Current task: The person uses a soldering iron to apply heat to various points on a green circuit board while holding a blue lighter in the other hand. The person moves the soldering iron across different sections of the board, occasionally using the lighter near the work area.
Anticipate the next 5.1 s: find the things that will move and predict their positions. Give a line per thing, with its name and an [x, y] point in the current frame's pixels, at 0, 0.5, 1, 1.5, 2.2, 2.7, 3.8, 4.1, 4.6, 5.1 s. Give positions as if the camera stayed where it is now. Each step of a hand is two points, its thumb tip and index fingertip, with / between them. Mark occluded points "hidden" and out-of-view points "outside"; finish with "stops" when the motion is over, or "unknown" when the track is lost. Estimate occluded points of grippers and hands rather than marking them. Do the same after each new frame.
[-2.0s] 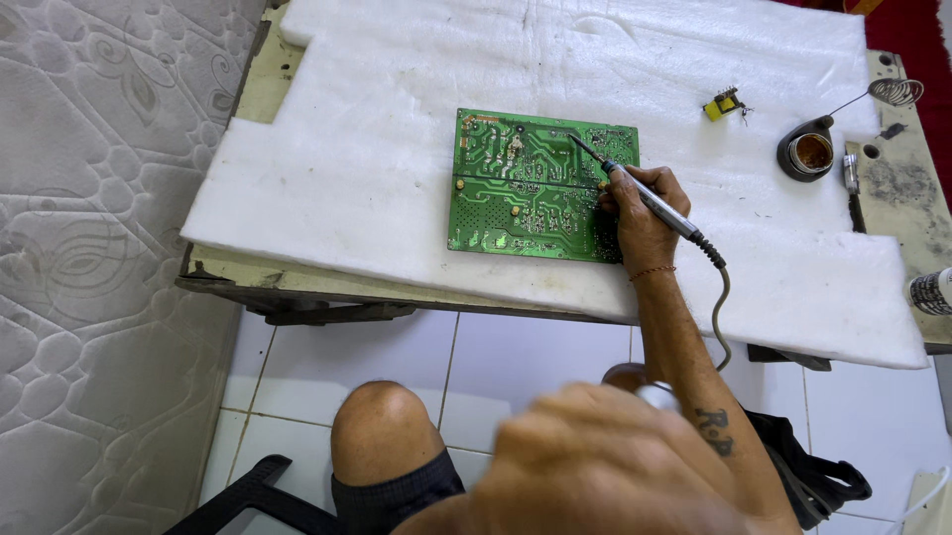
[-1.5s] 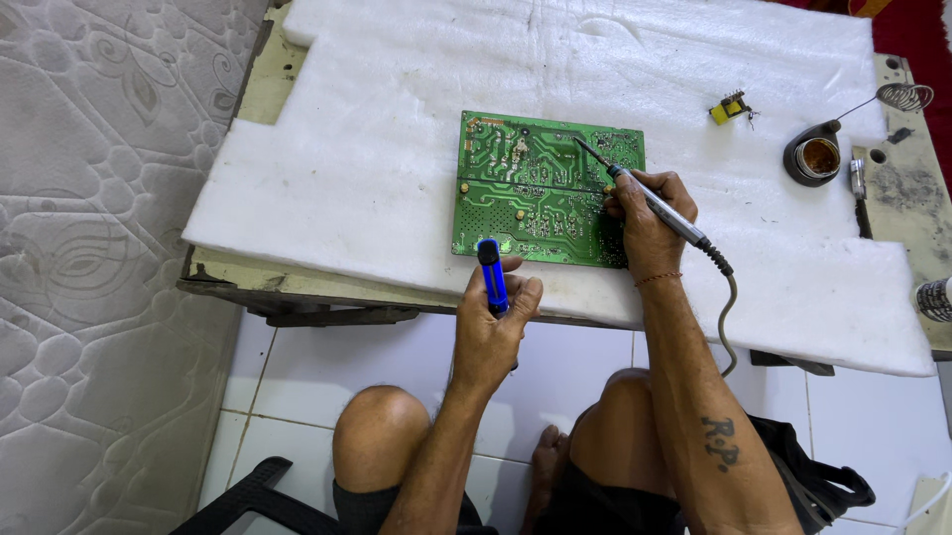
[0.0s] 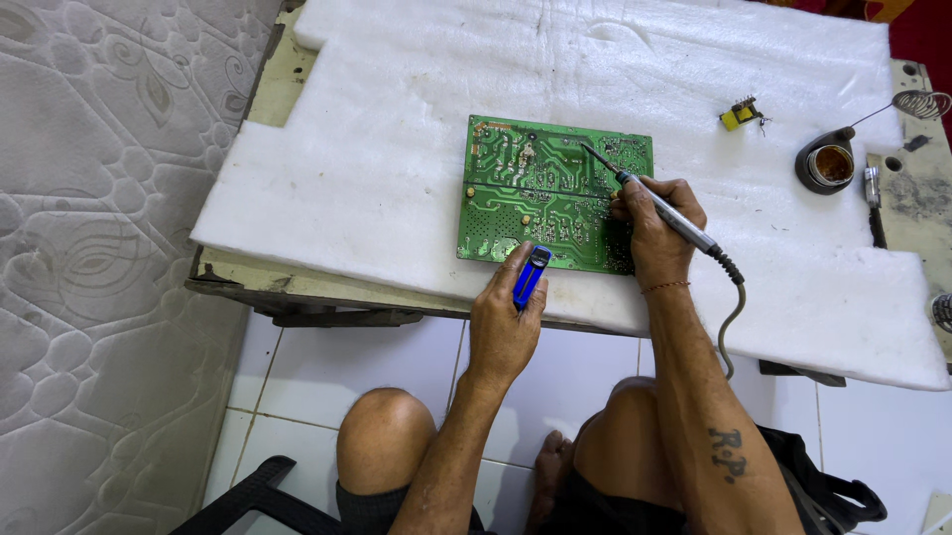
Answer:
grey corded soldering iron: [660, 207] [659, 203] [658, 207] [657, 207] [660, 206] [659, 200] [690, 186] [697, 190] [706, 193] [718, 205]
right hand: [629, 182]/[638, 183] [627, 180]/[636, 180] [623, 183]/[634, 185] [624, 187]/[634, 186] [626, 185]/[636, 185] [624, 179]/[635, 178] [658, 171]/[664, 168] [664, 172]/[671, 166] [683, 183]/[686, 166] [697, 179]/[711, 179]

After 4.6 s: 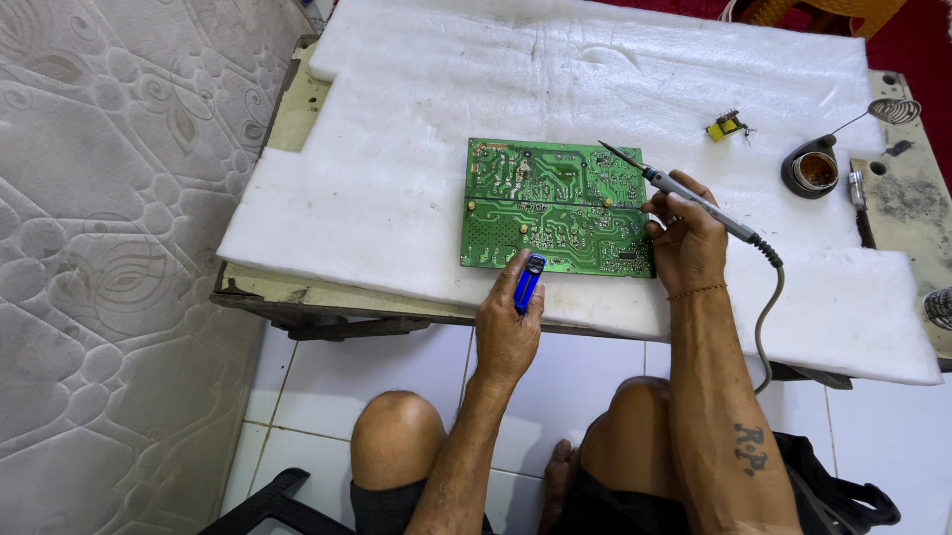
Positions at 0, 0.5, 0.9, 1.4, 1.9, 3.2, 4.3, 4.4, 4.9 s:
right hand: [671, 191]/[673, 176] [685, 187]/[698, 187] [694, 180]/[702, 191] [689, 164]/[700, 188] [670, 160]/[684, 181] [655, 161]/[675, 181] [653, 167]/[675, 185] stops

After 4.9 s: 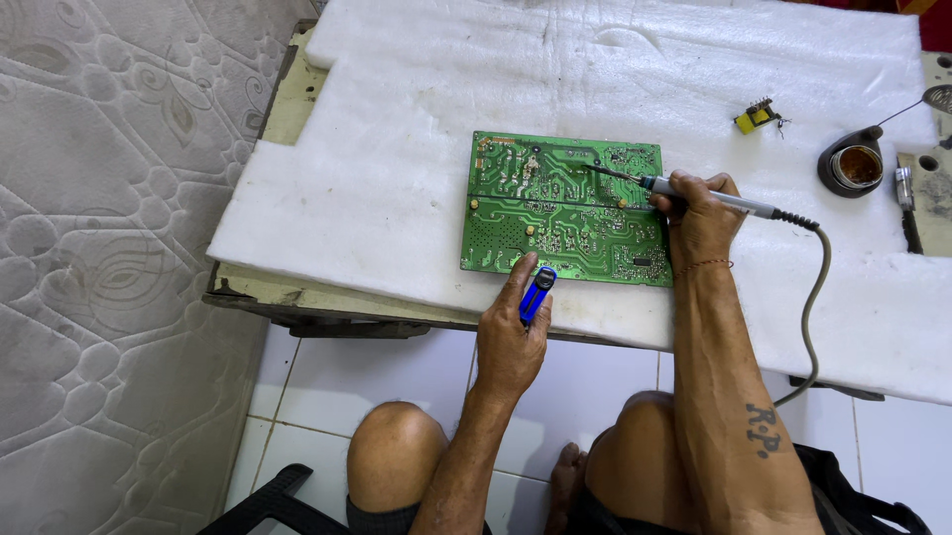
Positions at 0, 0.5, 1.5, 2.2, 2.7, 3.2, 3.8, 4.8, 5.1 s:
grey corded soldering iron: [699, 195] [700, 191] [699, 194] [698, 193] [700, 195] [702, 189] [693, 199] [694, 202] [668, 207]
right hand: [674, 170]/[699, 189] [673, 162]/[696, 180] [672, 168]/[696, 186] [672, 166]/[692, 183] [667, 167]/[689, 185] [668, 160]/[692, 178] [666, 170]/[689, 190] [668, 172]/[690, 192] [641, 183]/[661, 194]

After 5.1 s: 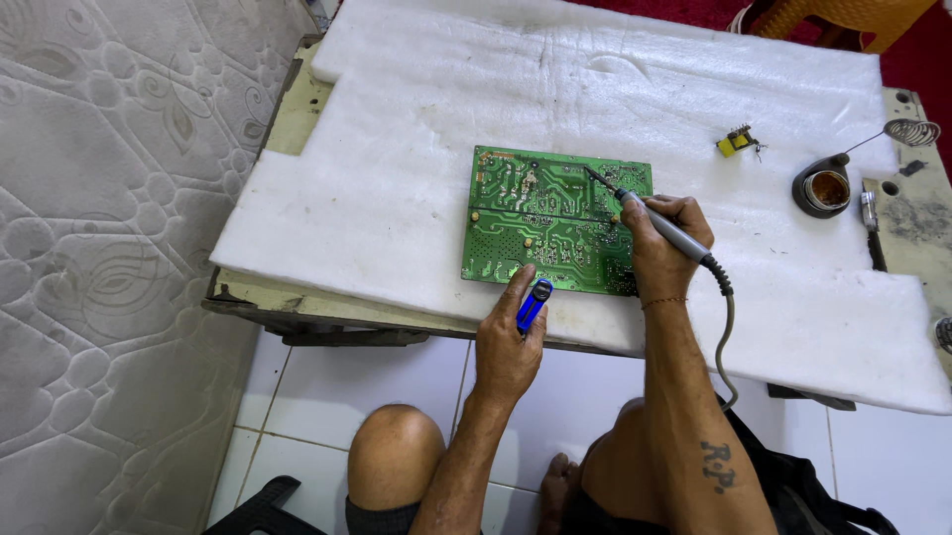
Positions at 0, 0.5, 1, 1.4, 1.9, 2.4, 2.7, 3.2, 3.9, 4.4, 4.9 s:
grey corded soldering iron: [657, 221] [650, 233] [644, 236] [620, 243] [603, 255] [591, 255] [593, 252] [604, 250] [671, 220] [652, 231] [661, 227]
right hand: [632, 198]/[651, 209] [624, 210]/[643, 220] [619, 213]/[637, 223] [598, 218]/[613, 229] [587, 229]/[596, 240] [582, 229]/[586, 242] [582, 231]/[586, 241] [588, 229]/[598, 238] [644, 194]/[661, 209] [618, 207]/[640, 215] [629, 204]/[647, 214]

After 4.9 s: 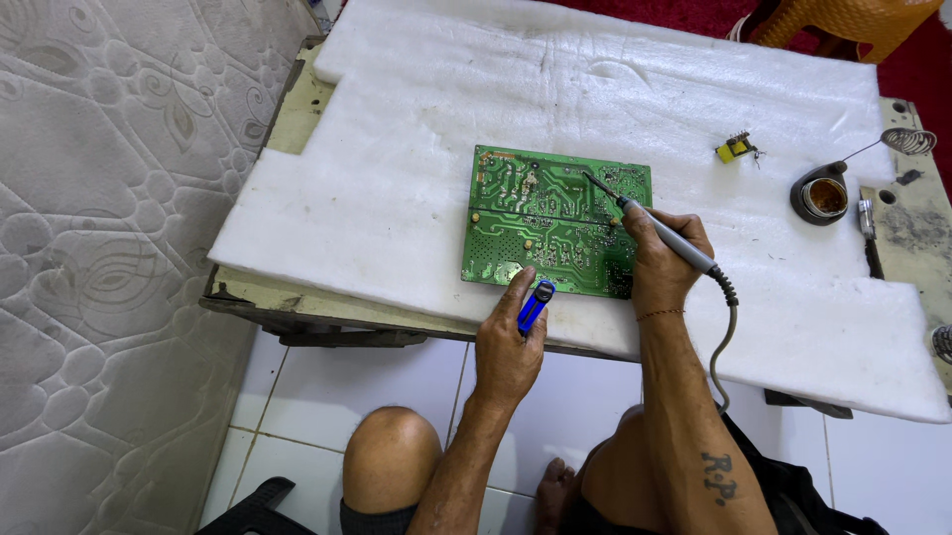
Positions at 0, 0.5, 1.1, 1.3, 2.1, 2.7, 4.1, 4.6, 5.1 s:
grey corded soldering iron: [662, 232] [661, 232] [646, 234] [662, 229] [642, 315] [634, 319] [651, 355] [765, 296] [703, 216]
blue lighter-like desoldering pump: [530, 315] [530, 317] [528, 315] [529, 318] [589, 306] [588, 325] [603, 372] [547, 329] [563, 331]
left hand: [541, 309]/[534, 269] [541, 310]/[533, 269] [541, 309]/[533, 268] [541, 309]/[533, 268] [632, 287]/[621, 283] [623, 297]/[637, 295] [654, 363]/[656, 335] [583, 323]/[579, 314] [577, 330]/[580, 276]
right hand: [629, 208]/[648, 218] [629, 209]/[648, 218] [621, 213]/[639, 221] [631, 206]/[648, 217] [619, 287]/[636, 292] [605, 397]/[614, 355] [632, 403]/[660, 351] [759, 293]/[760, 275] [670, 207]/[669, 196]

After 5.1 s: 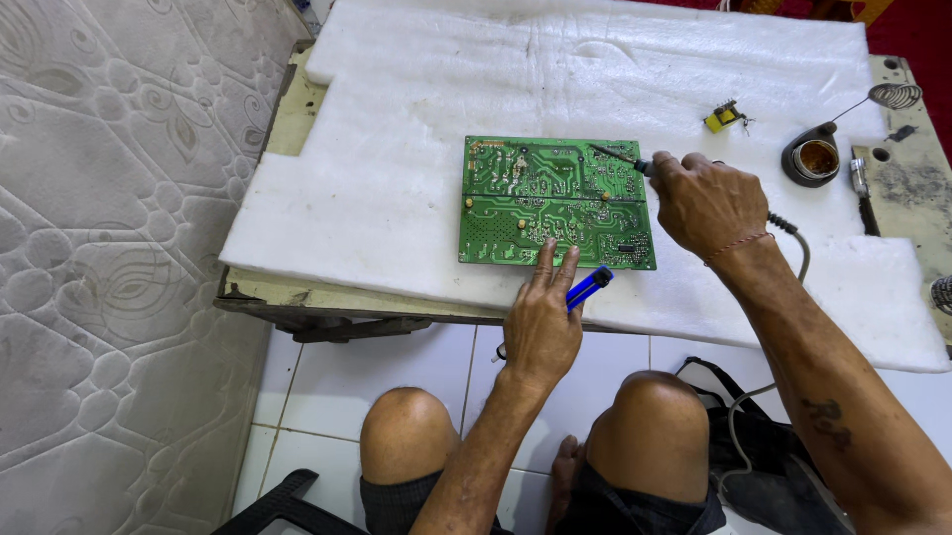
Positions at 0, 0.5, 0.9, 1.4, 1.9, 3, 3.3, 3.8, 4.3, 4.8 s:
grey corded soldering iron: [693, 184] [679, 179] [672, 182] [667, 194] [660, 209] [650, 202] [653, 204] [652, 208] [649, 211] [644, 214]
right hand: [660, 178]/[659, 168] [644, 172]/[651, 168] [636, 173]/[645, 167] [632, 187]/[640, 178] [625, 200]/[635, 192] [622, 182]/[628, 189] [618, 194]/[634, 196] [617, 198]/[635, 189] stops

